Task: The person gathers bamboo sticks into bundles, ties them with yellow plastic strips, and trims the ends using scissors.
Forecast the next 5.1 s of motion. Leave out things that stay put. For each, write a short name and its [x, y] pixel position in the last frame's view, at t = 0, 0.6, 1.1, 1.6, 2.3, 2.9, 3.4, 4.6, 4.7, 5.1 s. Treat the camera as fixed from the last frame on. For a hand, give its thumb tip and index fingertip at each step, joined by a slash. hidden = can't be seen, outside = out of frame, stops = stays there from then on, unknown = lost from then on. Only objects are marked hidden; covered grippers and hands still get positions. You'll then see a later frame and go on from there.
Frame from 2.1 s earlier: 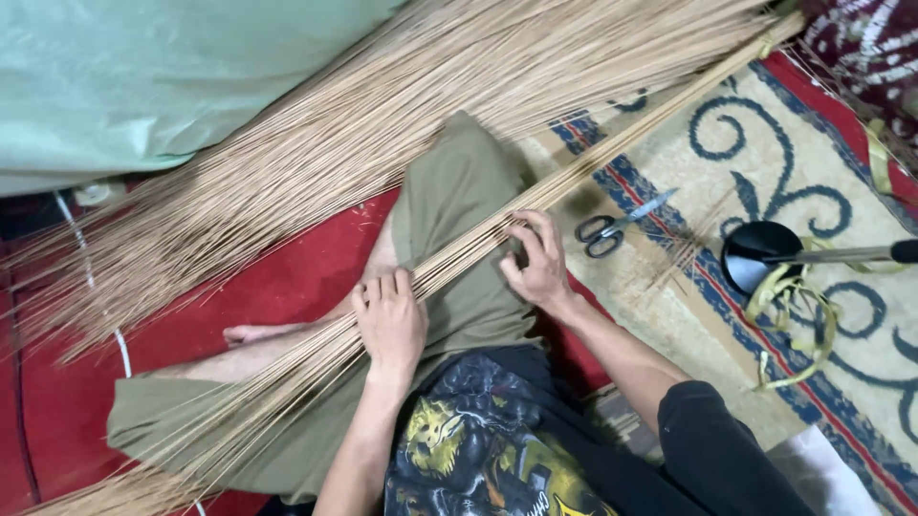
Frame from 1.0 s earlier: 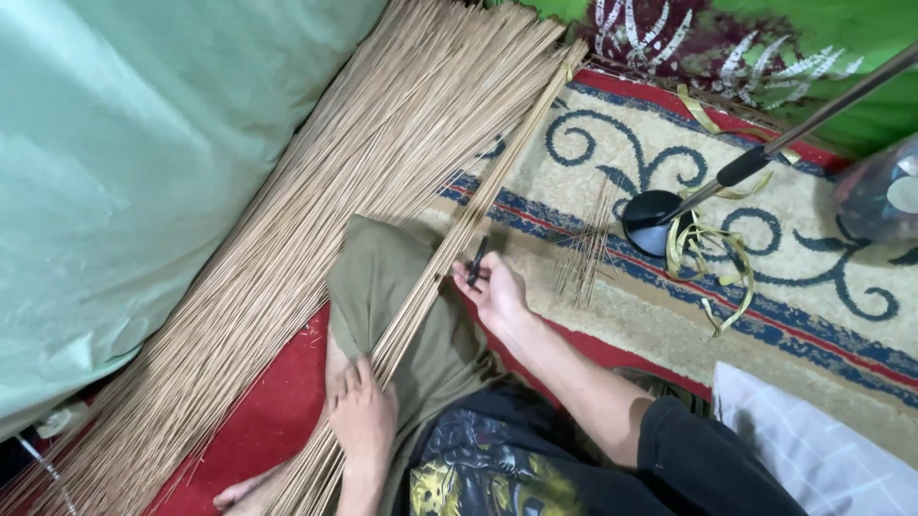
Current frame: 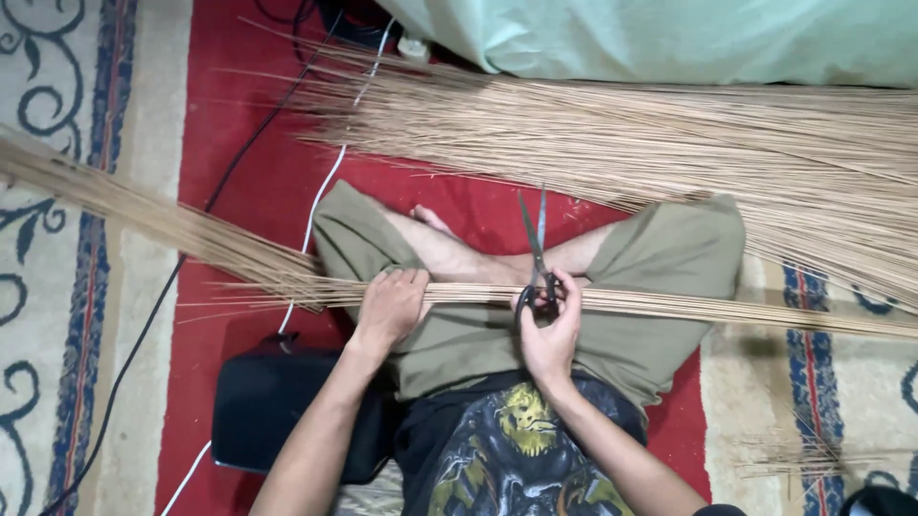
black-handled scissors: [539, 269] [595, 260] [582, 272] [519, 328] [494, 346] [456, 352] [458, 354] [434, 346] [433, 342] [426, 332]
tied bundle of bamboo sticks: [617, 301] [624, 304] [627, 303] [616, 294] [610, 293] [601, 292] [601, 289] [590, 285] stops
left hand: [427, 297]/[420, 285] [463, 302]/[458, 291] [453, 319]/[435, 299] [440, 285]/[437, 280] [430, 283]/[429, 266] [407, 276]/[408, 260] [410, 282]/[408, 263] [401, 273]/[401, 269] [401, 273]/[401, 269] [400, 270]/[400, 256]
right hand: [514, 298]/[554, 270] [562, 289]/[607, 270] [553, 296]/[589, 276] [526, 347]/[509, 337] [507, 363]/[482, 358] [465, 362]/[446, 369] [466, 365]/[448, 369] [436, 358]/[427, 360] [434, 353]/[424, 356] [425, 346]/[420, 346]

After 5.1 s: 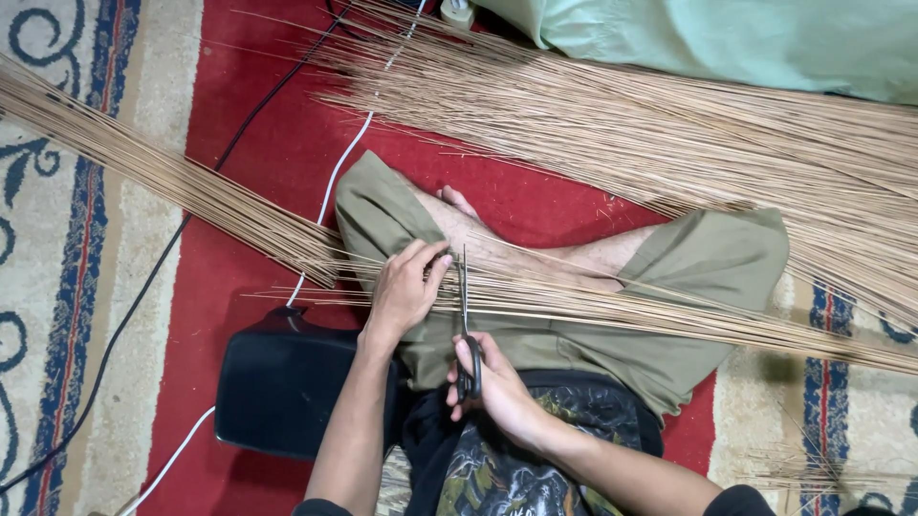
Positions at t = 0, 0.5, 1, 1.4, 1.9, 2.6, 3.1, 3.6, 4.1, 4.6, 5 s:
black-handled scissors: [465, 330] [463, 323] [463, 315] [461, 314] [460, 313] [463, 316] [465, 319] [464, 320] [489, 321] [625, 286] [679, 266]
tied bundle of bamboo sticks: [643, 311] [643, 313] [644, 317] [644, 314] [642, 311] [641, 313] [641, 314] [644, 316] [664, 317] [708, 336] [708, 336]
left hand: [446, 260]/[447, 244] [452, 261]/[450, 257] [453, 263]/[453, 263] [451, 265]/[452, 264] [452, 266]/[451, 266] [453, 266]/[454, 265] [454, 265]/[456, 265] [453, 264]/[454, 265] [457, 239]/[455, 235] [617, 227]/[612, 224] [616, 224]/[610, 225]
right hand: [461, 344]/[453, 339] [458, 336]/[450, 333] [456, 324]/[451, 324] [451, 322]/[449, 322] [449, 325]/[448, 324] [449, 338]/[451, 330] [452, 342]/[454, 334] [450, 349]/[454, 337] [473, 360]/[481, 331] [602, 315]/[612, 295] [655, 284]/[665, 274]

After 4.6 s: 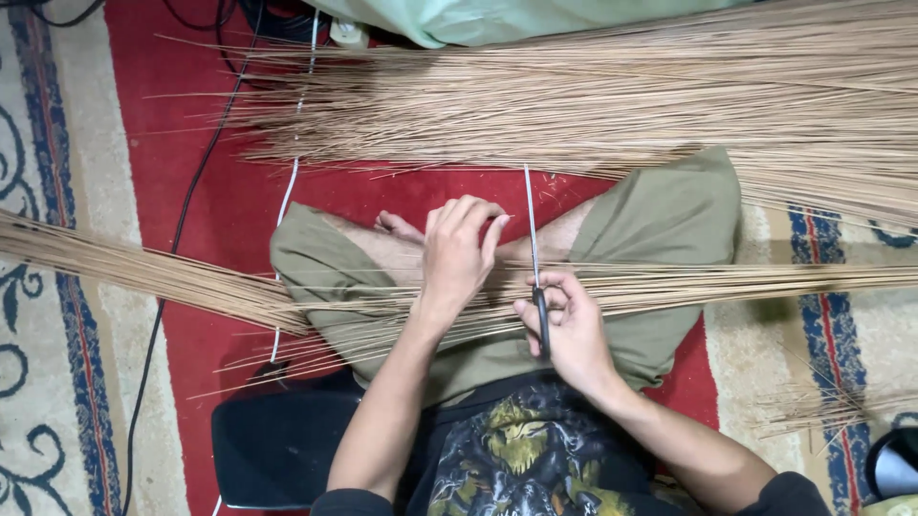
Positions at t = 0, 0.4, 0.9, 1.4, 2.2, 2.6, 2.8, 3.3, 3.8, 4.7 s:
black-handled scissors: [536, 272] [595, 236] [592, 233] [589, 239] [527, 247] [488, 276] [464, 305] [434, 344] [427, 352] [416, 340]
tied bundle of bamboo sticks: [631, 290] [631, 290] [631, 290] [631, 290] [631, 290] [631, 290] [606, 295] [596, 294] stops
left hand: [507, 218]/[504, 216] [533, 209]/[530, 210] [537, 211]/[534, 212] [526, 218]/[524, 213] [384, 274]/[393, 255] [385, 284]/[391, 264] [393, 282]/[393, 262] [387, 274]/[390, 247] stops
right hand: [519, 306]/[528, 284] [575, 260]/[585, 247] [572, 258]/[583, 245] [570, 260]/[581, 249] [509, 272]/[522, 255] [474, 306]/[486, 286] [451, 337]/[461, 315] [428, 381]/[435, 355] [418, 385]/[427, 364] [405, 362]/[412, 355]

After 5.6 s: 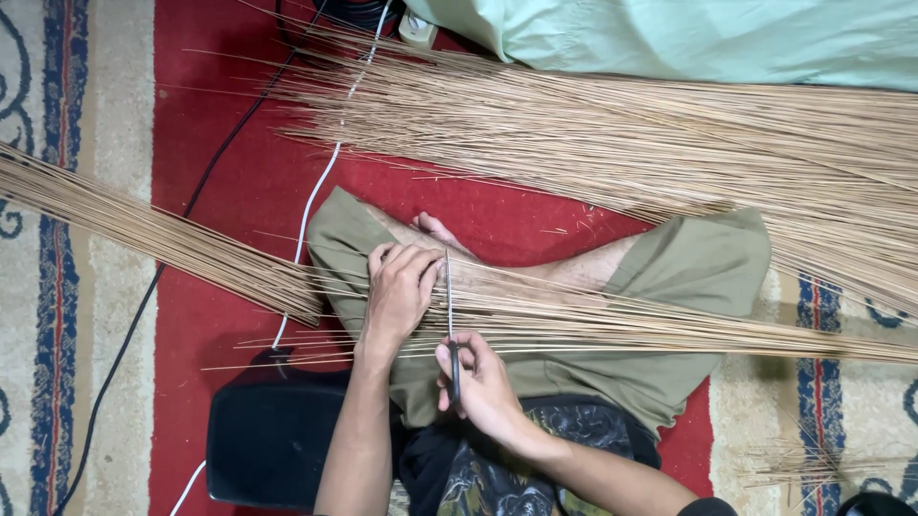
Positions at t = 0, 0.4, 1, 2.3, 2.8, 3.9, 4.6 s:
black-handled scissors: [452, 335] [449, 327] [451, 327] [445, 334] [506, 330] [639, 307] [535, 210]
tied bundle of bamboo sticks: [634, 325] [640, 326] [642, 325] [647, 325] [677, 338] stops
left hand: [440, 265]/[442, 255] [440, 261]/[441, 258] [436, 260]/[438, 257] [417, 255]/[417, 246] [488, 241]/[491, 227] [550, 259]/[561, 238] [474, 300]/[462, 262]
right hand: [440, 350]/[443, 343] [436, 342]/[441, 336] [435, 344]/[441, 341] [432, 361]/[442, 347] [488, 364]/[497, 342] [619, 325]/[630, 315] [548, 241]/[542, 215]

